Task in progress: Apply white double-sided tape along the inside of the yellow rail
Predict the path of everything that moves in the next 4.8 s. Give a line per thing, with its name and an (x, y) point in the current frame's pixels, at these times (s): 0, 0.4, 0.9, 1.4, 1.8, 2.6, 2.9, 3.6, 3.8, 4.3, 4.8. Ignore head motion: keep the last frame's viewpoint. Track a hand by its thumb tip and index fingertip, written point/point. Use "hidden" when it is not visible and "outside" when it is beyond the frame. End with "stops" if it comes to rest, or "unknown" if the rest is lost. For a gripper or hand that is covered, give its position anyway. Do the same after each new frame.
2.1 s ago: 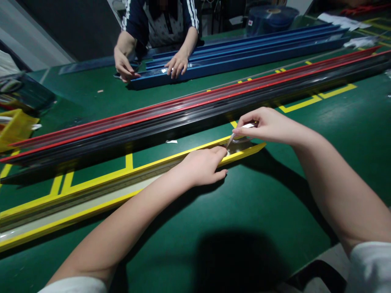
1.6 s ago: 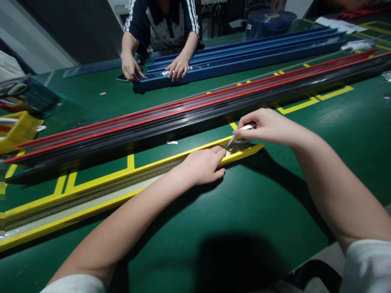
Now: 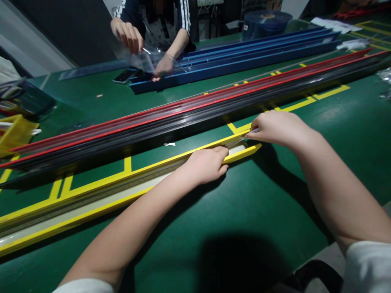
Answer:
long yellow rail: (101, 198) (99, 198) (102, 197) (101, 197) (101, 199) (98, 200) (88, 205) (86, 206) (93, 203) stops
thin roll of white double-sided tape: (257, 133) (256, 134) (255, 135) (258, 133) (260, 133) (260, 133) (261, 133) (262, 131) (263, 133) (264, 135) (267, 136)
left hand: (229, 166)/(228, 157) (230, 168)/(227, 158) (239, 160)/(234, 154) (239, 163)/(236, 153) (240, 163)/(238, 150) (245, 161)/(242, 148) (243, 158)/(244, 147) (243, 153)/(248, 144) (244, 154)/(246, 145) (244, 155)/(247, 150) (244, 157)/(246, 151)
right hand: (246, 136)/(255, 135) (248, 137)/(255, 141) (248, 135)/(253, 141) (249, 136)/(254, 139) (251, 134)/(256, 139) (251, 134)/(257, 139) (249, 134)/(256, 134) (250, 133)/(257, 133) (251, 134)/(259, 134) (253, 134)/(262, 138) (254, 135)/(255, 136)

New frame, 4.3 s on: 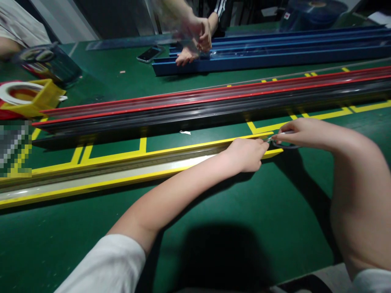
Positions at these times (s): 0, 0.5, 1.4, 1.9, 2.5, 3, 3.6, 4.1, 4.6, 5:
thin roll of white double-sided tape: (286, 140) (289, 142) (288, 154) (287, 150) (289, 150) (288, 153) (288, 152) (292, 150) (290, 150) (290, 136)
left hand: (261, 158)/(264, 152) (261, 159)/(263, 154) (266, 161)/(271, 148) (267, 161)/(268, 149) (269, 160)/(267, 148) (268, 163)/(267, 149) (272, 162)/(263, 148) (234, 164)/(233, 158) (185, 172)/(188, 167) (184, 174)/(185, 168)
right hand: (274, 138)/(282, 144) (275, 138)/(275, 140) (270, 142)/(271, 143) (269, 144)/(272, 145) (271, 145)/(273, 145) (272, 145)/(272, 144) (274, 146)/(275, 150) (280, 137)/(277, 128) (281, 130)/(281, 121) (275, 127)/(274, 113)

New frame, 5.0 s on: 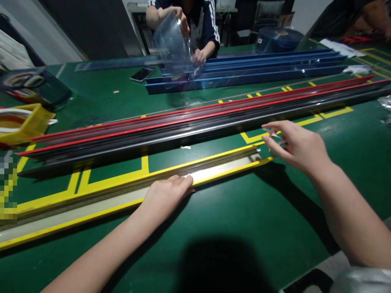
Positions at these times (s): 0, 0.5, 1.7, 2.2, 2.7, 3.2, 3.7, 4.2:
long yellow rail: (116, 198) (118, 196) (117, 199) (163, 182) (167, 181) (193, 174) (201, 172) (217, 168)
thin roll of white double-sided tape: (279, 146) (234, 164) (229, 160) (256, 153) (216, 164) (243, 143) (218, 170) (221, 167)
left hand: (190, 189)/(189, 183) (190, 189)/(188, 185) (171, 196)/(157, 194) (185, 191)/(176, 188) (143, 203)/(125, 206) (188, 191)/(173, 190) (126, 207)/(107, 211) (195, 189)/(181, 185)
right hand: (266, 140)/(263, 127) (223, 177)/(219, 156) (220, 177)/(219, 152) (248, 161)/(245, 143) (205, 180)/(207, 154) (230, 147)/(236, 134) (207, 175)/(206, 158) (212, 164)/(208, 156)

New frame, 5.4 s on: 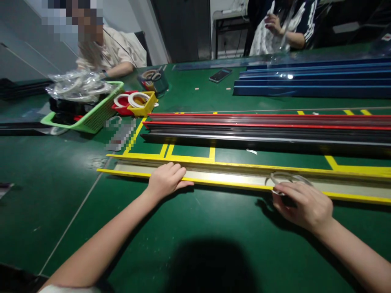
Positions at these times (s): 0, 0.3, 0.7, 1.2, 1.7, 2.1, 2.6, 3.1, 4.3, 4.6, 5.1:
long yellow rail: (287, 183) (280, 182) (277, 178) (255, 176) (247, 174) (245, 174) (245, 175) (246, 175) (251, 174) stops
thin roll of white double-sided tape: (290, 186) (277, 187) (255, 177) (217, 168) stops
left hand: (194, 182)/(179, 177) (201, 184)/(188, 179) (210, 186)/(199, 178) (134, 126)/(124, 116) (130, 136)/(127, 130) (129, 138)/(119, 130) (128, 139)/(118, 133) (129, 139)/(121, 133) (124, 147)/(103, 138) (119, 154)/(98, 146) (120, 154)/(96, 145)
right hand: (273, 192)/(276, 186) (266, 195)/(268, 193) (247, 177)/(250, 161) (210, 172)/(209, 156) stops

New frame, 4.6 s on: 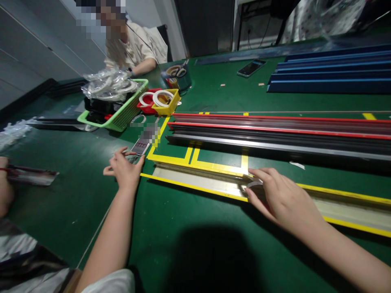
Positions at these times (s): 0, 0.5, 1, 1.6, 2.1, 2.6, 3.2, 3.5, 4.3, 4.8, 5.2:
long yellow rail: (312, 203) (313, 202) (311, 201) (311, 201) (322, 201) (311, 198) stops
thin roll of white double-sided tape: (256, 187) (257, 187) (257, 188) (257, 187) (262, 194) (215, 201) (214, 203) (213, 205) (226, 191) hidden hidden
left hand: (145, 156)/(126, 147) (146, 155)/(124, 146) (142, 155)/(136, 153) (146, 154)/(128, 148) (138, 155)/(124, 149) (181, 231)/(186, 199) (190, 218)/(183, 201) (187, 216)/(180, 209) (150, 183)/(141, 183) (143, 167)/(137, 168) (149, 166)/(144, 161)
right hand: (250, 191)/(251, 171) (249, 191)/(250, 172) (249, 191)/(251, 172) (250, 191)/(251, 173) (257, 192)/(248, 182) (198, 226)/(185, 207) (199, 226)/(179, 207) (203, 221)/(182, 187) (203, 193)/(213, 201) (188, 172)/(198, 175) (198, 174)/(194, 170)

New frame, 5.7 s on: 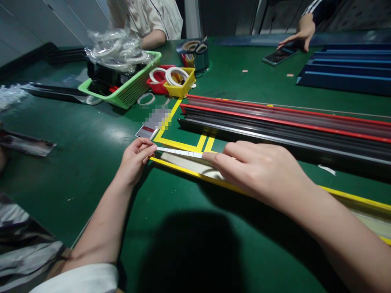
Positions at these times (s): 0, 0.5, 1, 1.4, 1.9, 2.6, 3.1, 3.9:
left hand: (157, 148)/(152, 145) (158, 148)/(151, 144) (161, 150)/(152, 146) (162, 157)/(155, 150) (164, 160)/(156, 153) (156, 161)/(145, 156) (159, 159)/(159, 152) (167, 160)/(165, 166)
right hand: (222, 166)/(211, 159) (222, 166)/(212, 162) (217, 170)/(212, 169) (216, 174)/(213, 173) (220, 176)/(218, 179) (220, 176)/(218, 179) (221, 175)/(217, 178) (217, 176)/(218, 179)

